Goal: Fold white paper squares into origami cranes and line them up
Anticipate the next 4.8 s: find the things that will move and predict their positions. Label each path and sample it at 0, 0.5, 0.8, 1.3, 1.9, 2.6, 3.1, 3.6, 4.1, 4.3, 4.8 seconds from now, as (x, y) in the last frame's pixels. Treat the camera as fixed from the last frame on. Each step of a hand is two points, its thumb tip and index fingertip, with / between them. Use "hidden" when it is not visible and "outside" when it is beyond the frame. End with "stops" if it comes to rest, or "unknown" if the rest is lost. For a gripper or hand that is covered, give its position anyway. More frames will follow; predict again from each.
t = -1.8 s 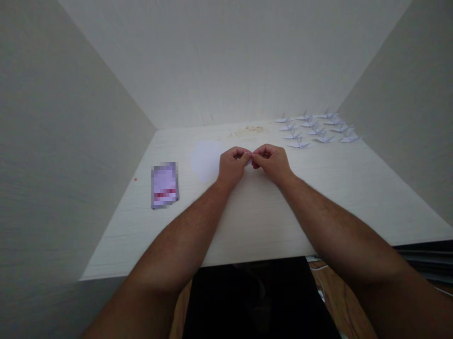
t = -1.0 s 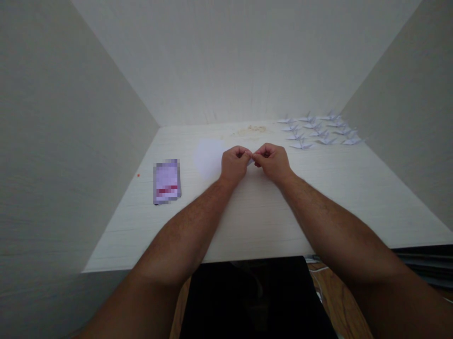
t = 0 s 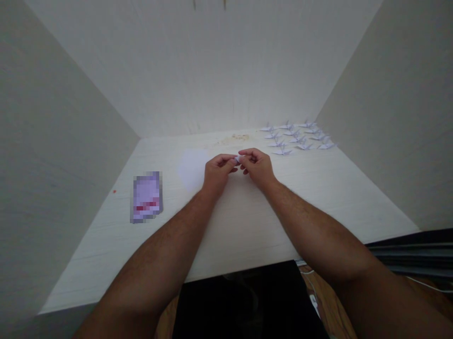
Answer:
right hand: (239, 158)/(239, 154) (240, 156)/(240, 160) (242, 157)/(245, 157) (239, 160)/(238, 158) (236, 163)/(241, 161) (237, 162)/(238, 160) (238, 161)/(238, 161) stops

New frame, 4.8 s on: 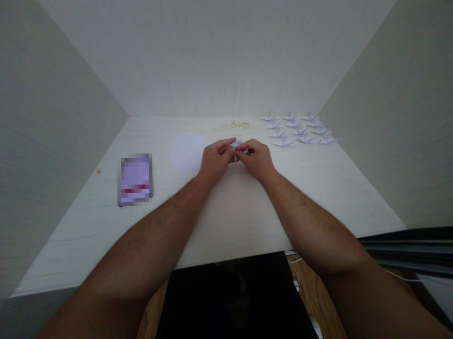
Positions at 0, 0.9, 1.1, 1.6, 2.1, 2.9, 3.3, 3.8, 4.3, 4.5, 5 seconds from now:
right hand: (236, 152)/(236, 152) (243, 148)/(244, 150) (245, 143)/(246, 145) (243, 146)/(241, 147) (242, 148)/(240, 149) (243, 147)/(244, 149) (243, 150)/(242, 151) (240, 150)/(243, 145) (238, 149)/(245, 148) stops

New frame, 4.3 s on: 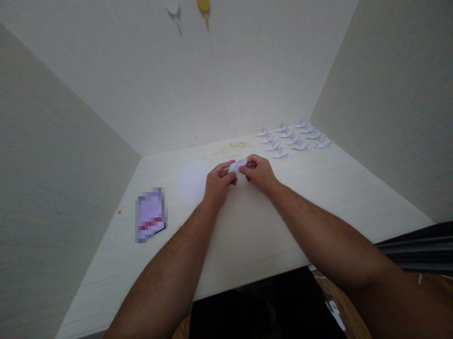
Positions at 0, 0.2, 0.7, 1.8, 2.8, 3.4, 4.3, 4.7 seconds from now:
left hand: (238, 174)/(235, 162) (237, 174)/(235, 162) (237, 174)/(236, 163) (235, 168)/(235, 163) (235, 167)/(235, 170) stops

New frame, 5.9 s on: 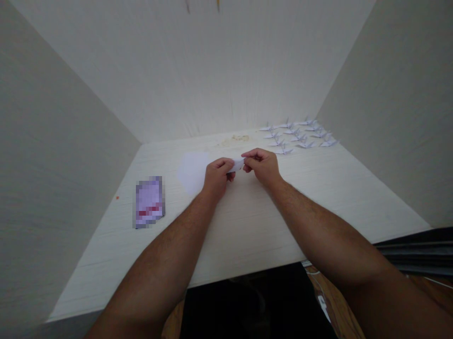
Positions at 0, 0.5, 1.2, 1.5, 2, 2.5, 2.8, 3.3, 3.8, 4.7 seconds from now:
left hand: (235, 161)/(235, 166) (237, 162)/(235, 163) (239, 162)/(236, 164) (238, 161)/(236, 165) (241, 162)/(235, 164) (240, 162)/(235, 165) (240, 162)/(235, 165) (242, 162)/(236, 167) (243, 163)/(235, 168) (245, 170)/(238, 173)
right hand: (244, 159)/(242, 156) (244, 163)/(238, 158) (244, 162)/(240, 161) (244, 162)/(241, 162) (238, 161)/(243, 156) (240, 159)/(243, 160) (240, 159)/(243, 159) (239, 159)/(244, 160) (240, 159)/(245, 161) (241, 165)/(248, 168)

